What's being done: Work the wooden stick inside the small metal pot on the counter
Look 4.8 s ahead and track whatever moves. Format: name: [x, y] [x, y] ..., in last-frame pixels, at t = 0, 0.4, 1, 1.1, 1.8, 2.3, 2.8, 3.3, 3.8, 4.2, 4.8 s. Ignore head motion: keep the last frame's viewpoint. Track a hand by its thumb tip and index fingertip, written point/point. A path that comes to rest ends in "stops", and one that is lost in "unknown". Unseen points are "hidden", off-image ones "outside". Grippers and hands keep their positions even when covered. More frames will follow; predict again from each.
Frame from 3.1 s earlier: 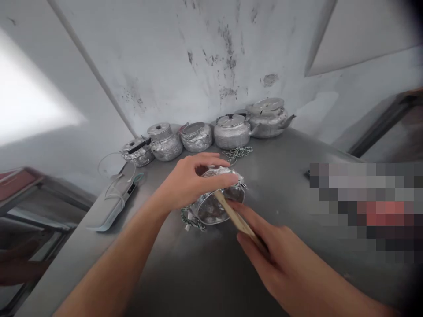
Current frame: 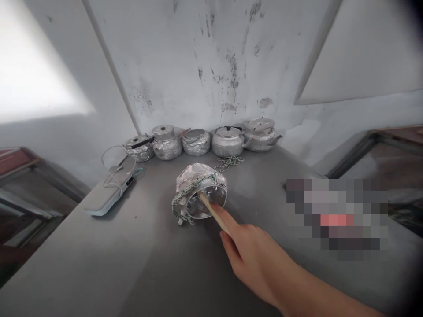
wooden stick: [218, 217] [222, 224] [230, 234] [230, 230] [226, 226] [225, 224] [226, 223] [227, 222] [227, 223] stops
small dented metal pot with green cord: [200, 191] [200, 191] [210, 192] stops
right hand: [229, 237]/[211, 201] [224, 234]/[214, 218] [218, 228]/[215, 233] [219, 230]/[216, 235] [219, 229]/[217, 240] [218, 230]/[216, 238] [219, 227]/[217, 237] [218, 225]/[218, 234] [223, 227]/[222, 241] stops

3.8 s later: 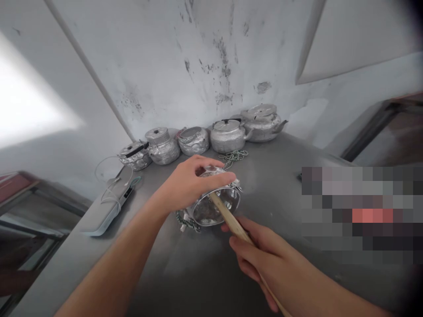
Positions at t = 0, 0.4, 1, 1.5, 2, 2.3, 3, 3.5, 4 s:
wooden stick: [239, 232] [239, 232] [243, 232] [244, 231] [243, 232] [239, 231] [241, 230] [239, 233] [245, 239]
small dented metal pot with green cord: [211, 196] [212, 196] [212, 196] [212, 196] [212, 196] [212, 196] [212, 196] [213, 196] [219, 192]
left hand: [235, 174]/[228, 168] [236, 174]/[228, 167] [235, 173]/[228, 167] [235, 174]/[228, 166] [235, 174]/[227, 167] [235, 174]/[228, 167] [236, 173]/[227, 166] [235, 174]/[208, 156] [242, 176]/[217, 153]
right hand: [234, 237]/[235, 256] [233, 235]/[235, 254] [234, 234]/[237, 254] [234, 234]/[235, 251] [233, 235]/[232, 250] [231, 232]/[228, 246] [232, 233]/[229, 244] [232, 239]/[235, 258] [240, 224]/[229, 239]

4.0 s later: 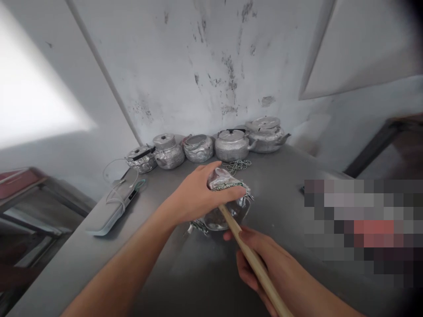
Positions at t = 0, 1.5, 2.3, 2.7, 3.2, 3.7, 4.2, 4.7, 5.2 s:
wooden stick: [246, 249] [235, 247] [233, 245] [238, 245] [239, 246] [237, 245] [238, 244] [234, 243] [233, 243]
small dented metal pot with green cord: [222, 200] [216, 206] stops
left hand: [245, 187]/[221, 162] [232, 191]/[224, 170] stops
right hand: [241, 233]/[230, 248] [225, 241]/[238, 278] [224, 242]/[230, 273] [233, 237]/[225, 261] [235, 237]/[226, 258] [234, 236]/[227, 262] [233, 237]/[230, 268] [230, 241]/[235, 273] [230, 244]/[233, 274]

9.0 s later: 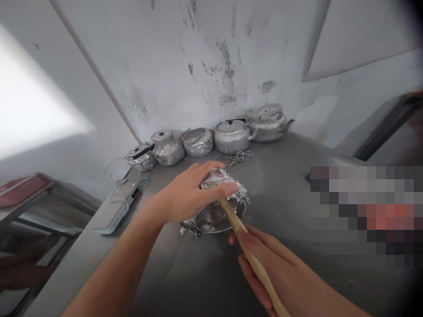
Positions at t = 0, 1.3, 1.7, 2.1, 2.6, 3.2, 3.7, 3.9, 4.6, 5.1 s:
wooden stick: [244, 239] [238, 252] [232, 252] [236, 245] [236, 248] [238, 243] [238, 240] [235, 245] [238, 242] [241, 242]
left hand: [237, 184]/[227, 168] [231, 189]/[219, 164] [230, 183]/[218, 166] [233, 179]/[219, 165] [233, 181]/[220, 163] [229, 185]/[218, 162] [228, 186]/[220, 164] [225, 186]/[219, 164] [224, 186]/[220, 163] [228, 184]/[222, 165]
right hand: [239, 228]/[229, 253] [225, 263]/[223, 262] [215, 244]/[225, 275] [224, 232]/[228, 266] [222, 237]/[230, 274] [225, 234]/[234, 271] [226, 235]/[239, 278] [224, 240]/[237, 279] [225, 235]/[239, 278] [226, 231]/[236, 268]

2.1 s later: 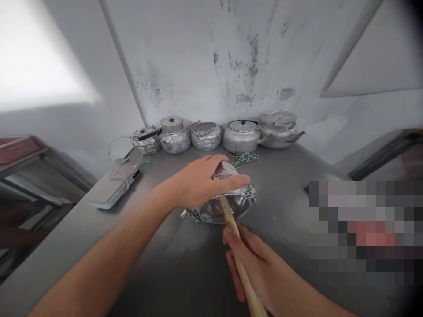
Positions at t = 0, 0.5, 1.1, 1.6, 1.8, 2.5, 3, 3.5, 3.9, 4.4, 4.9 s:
left hand: [250, 177]/[231, 162] [249, 179]/[231, 160] [244, 182]/[230, 159] [242, 183]/[232, 161] [239, 182]/[230, 160] [237, 182]/[232, 160] [242, 181]/[233, 162] [249, 181]/[235, 163] stops
right hand: [226, 224]/[225, 255] [224, 229]/[227, 262] [226, 227]/[230, 260] [227, 228]/[234, 267] [224, 231]/[232, 267] [227, 227]/[235, 266] [228, 224]/[234, 258] [227, 225]/[232, 257] [226, 228]/[230, 258] [227, 226]/[228, 256] [227, 228]/[231, 263]

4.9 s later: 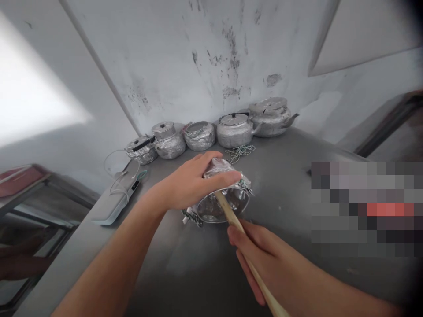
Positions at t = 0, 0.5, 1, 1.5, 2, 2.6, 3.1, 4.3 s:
wooden stick: [240, 232] [241, 231] [241, 231] [241, 232] [243, 231] [238, 234] [238, 233] [244, 223]
right hand: [229, 226]/[238, 264] [231, 224]/[240, 264] [231, 227]/[240, 267] [230, 227]/[240, 267] [230, 226]/[239, 267] [229, 228]/[239, 269] [231, 229]/[242, 271] [247, 232]/[231, 216]

